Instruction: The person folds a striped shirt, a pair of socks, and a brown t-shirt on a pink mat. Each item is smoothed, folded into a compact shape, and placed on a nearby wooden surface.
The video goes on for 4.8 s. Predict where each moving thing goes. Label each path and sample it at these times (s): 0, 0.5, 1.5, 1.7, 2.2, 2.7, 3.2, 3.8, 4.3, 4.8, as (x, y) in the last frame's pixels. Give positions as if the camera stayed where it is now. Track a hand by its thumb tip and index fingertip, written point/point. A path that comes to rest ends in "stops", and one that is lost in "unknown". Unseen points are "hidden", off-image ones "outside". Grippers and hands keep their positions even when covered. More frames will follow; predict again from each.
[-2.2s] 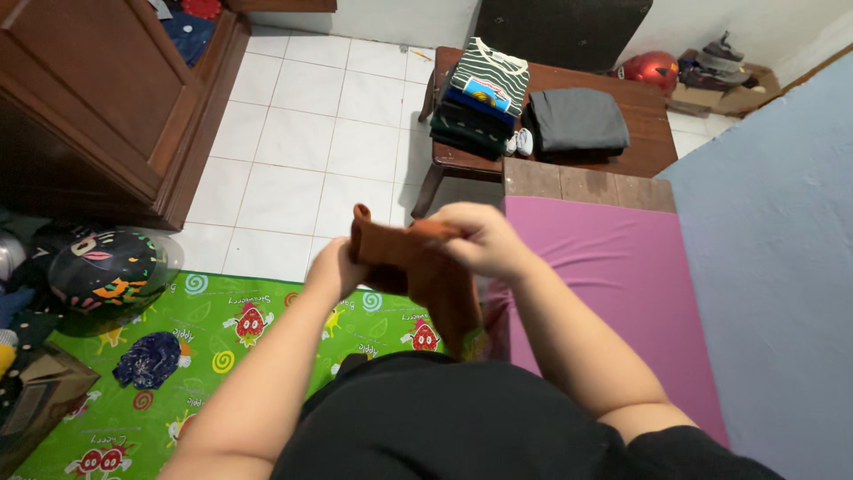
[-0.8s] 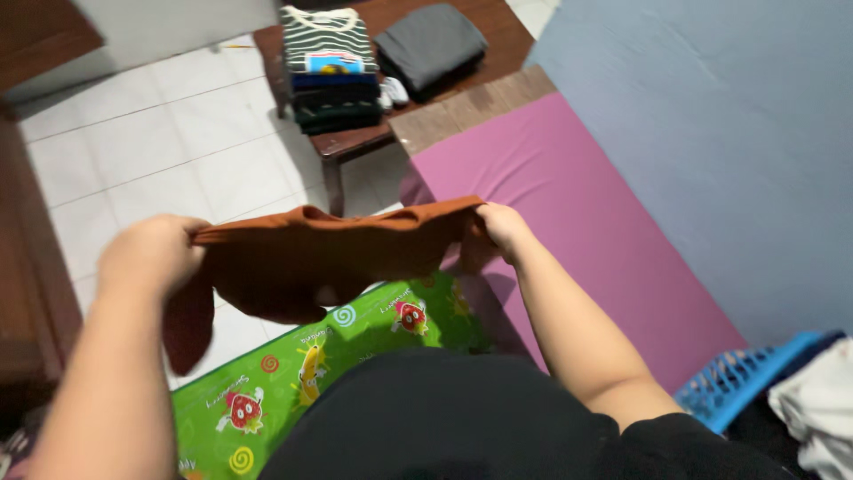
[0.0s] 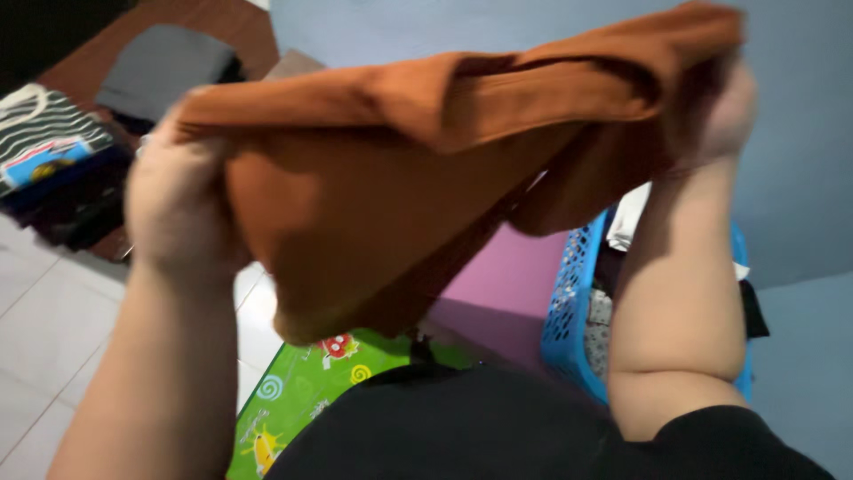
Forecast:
brown t-shirt: (420, 180) (538, 226) (370, 202) (346, 193) (322, 181) (345, 174) (360, 177) (370, 187) (363, 181) (383, 152)
left hand: (221, 131)/(256, 108) (452, 245)/(456, 250) (255, 189)/(254, 205) (233, 187)/(233, 203) (213, 191)/(201, 208) (234, 234)/(237, 243) (255, 221)/(251, 231) (248, 217)/(236, 224) (222, 219)/(197, 205) (397, 183)/(385, 159)
right hand: (733, 28)/(697, 10) (691, 50)/(677, 45) (393, 83)/(394, 80) (358, 80)/(360, 78) (304, 114)/(304, 89) (361, 193)/(357, 173) (439, 253)/(452, 235) (482, 280)/(494, 288) (483, 284)/(505, 286) (468, 234)/(481, 222)

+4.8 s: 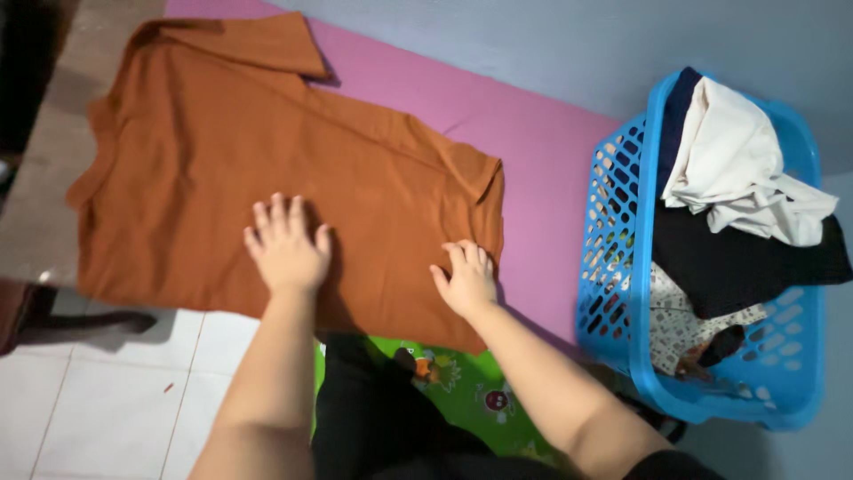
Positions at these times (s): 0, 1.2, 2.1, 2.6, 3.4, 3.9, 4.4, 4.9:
brown t-shirt: (287, 193) (264, 170) (292, 169) (298, 169) (305, 167) (289, 165) stops
left hand: (323, 228)/(292, 198) (383, 146)/(351, 117) (384, 153)/(352, 123) (386, 156)/(354, 128) (202, 26)/(194, 43) (232, 55)/(194, 15) (327, 83)/(300, 42) (396, 117)/(370, 79)
right hand: (436, 267)/(449, 244) (459, 113)/(463, 81) (292, 19)/(314, 15) (284, 35)/(297, 16) outside (273, 112)/(280, 62) (356, 131)/(358, 88) (464, 75)/(489, 47)

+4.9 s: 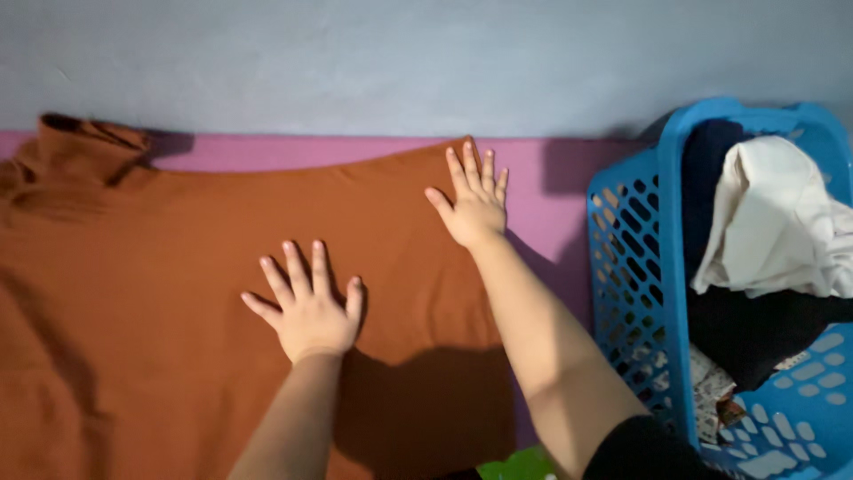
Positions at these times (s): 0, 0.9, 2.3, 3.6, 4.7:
brown t-shirt: (247, 313) (247, 313) (247, 313) (247, 313) (302, 362)
left hand: (355, 281)/(314, 243) (348, 294)/(332, 294) (359, 396)/(315, 359) outside/(159, 444) outside
right hand: (429, 192)/(453, 149) (446, 349)/(471, 297) (409, 389)/(429, 340) (270, 446)/(271, 388) outside

